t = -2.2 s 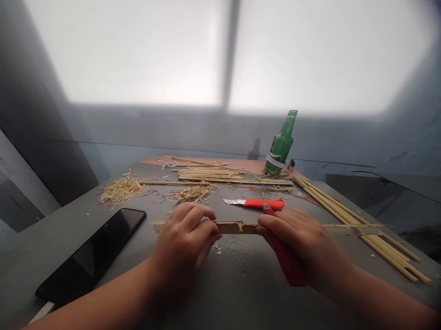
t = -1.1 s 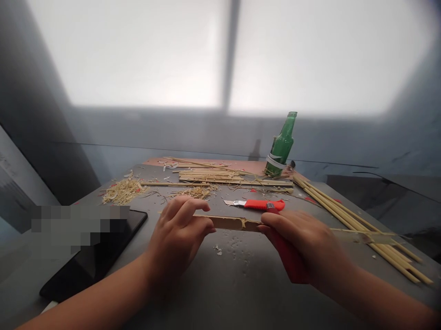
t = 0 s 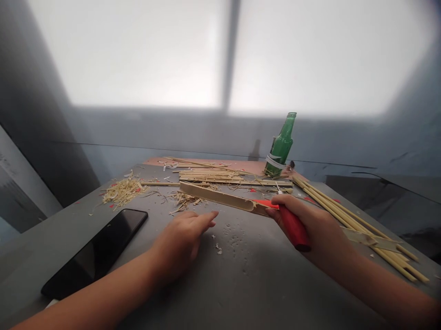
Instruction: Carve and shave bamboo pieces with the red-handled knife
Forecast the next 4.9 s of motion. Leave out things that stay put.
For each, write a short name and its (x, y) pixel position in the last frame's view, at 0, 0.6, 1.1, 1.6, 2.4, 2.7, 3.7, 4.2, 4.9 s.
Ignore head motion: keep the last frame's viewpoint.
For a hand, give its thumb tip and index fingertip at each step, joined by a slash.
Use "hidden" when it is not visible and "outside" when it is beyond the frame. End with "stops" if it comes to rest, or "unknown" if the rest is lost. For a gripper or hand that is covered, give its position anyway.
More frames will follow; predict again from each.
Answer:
split bamboo piece: (260, 210) (263, 207) (263, 208) (263, 208) (253, 244) (246, 243) (244, 241) stops
carving knife with dark red wooden handle: (290, 223) (293, 220) (294, 222) (295, 224) (274, 241) (270, 240) (276, 240) (297, 239) (290, 271)
left hand: (199, 223)/(219, 217) (207, 230)/(195, 200) (198, 218)/(188, 195) (199, 211)/(189, 198) (229, 248)/(220, 239) (223, 248)/(209, 248) (221, 248)/(218, 249) (220, 257)/(214, 255) (223, 261)/(213, 260)
right hand: (271, 211)/(269, 210) (275, 210)/(272, 206) (277, 211)/(272, 205) (276, 213)/(271, 206) (257, 232)/(250, 225) (250, 228)/(245, 223) (252, 229)/(249, 226) (262, 229)/(260, 226) (257, 262)/(256, 268)

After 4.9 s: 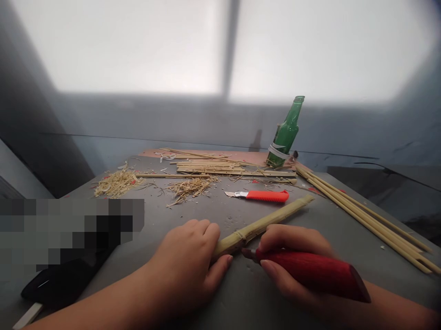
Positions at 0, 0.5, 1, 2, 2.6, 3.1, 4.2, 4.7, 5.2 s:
split bamboo piece: (248, 232) (248, 232) (247, 234) (237, 238) (234, 238) (248, 235) (256, 233) (256, 237) (256, 237)
carving knife with dark red wooden handle: (303, 270) (300, 270) (285, 250) (249, 215) (241, 212) (284, 235) (299, 229) (304, 242) (304, 247)
left hand: (224, 257)/(214, 255) (225, 242)/(214, 256) (224, 245)/(215, 254) (217, 253)/(219, 258) (223, 246)/(219, 253) (223, 248)/(218, 256) (217, 261)/(215, 263) stops
right hand: (264, 259)/(264, 266) (265, 265)/(260, 264) (252, 244)/(267, 261) (234, 224)/(252, 225) (229, 222)/(247, 217) (256, 233)/(262, 248) (274, 219)/(276, 235) (282, 234)/(276, 243) (278, 237)/(271, 247)

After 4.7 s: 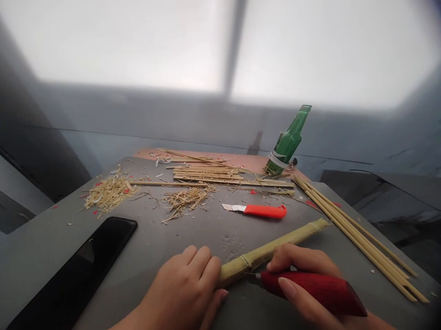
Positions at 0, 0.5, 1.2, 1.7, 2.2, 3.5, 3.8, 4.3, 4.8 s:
carving knife with dark red wooden handle: (303, 289) (303, 298) (298, 290) (295, 279) (291, 270) hidden (278, 315) (263, 304) (291, 271)
right hand: (280, 275)/(274, 285) (277, 281)/(269, 292) (269, 271)/(267, 285) (266, 263)/(271, 282) (265, 251)/(270, 276) unknown

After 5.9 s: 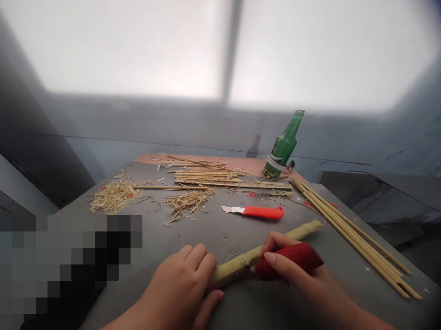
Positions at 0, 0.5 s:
left hand: (212, 291)/(212, 280) (208, 271)/(205, 277)
right hand: (262, 247)/(266, 264) (273, 241)/(273, 255)

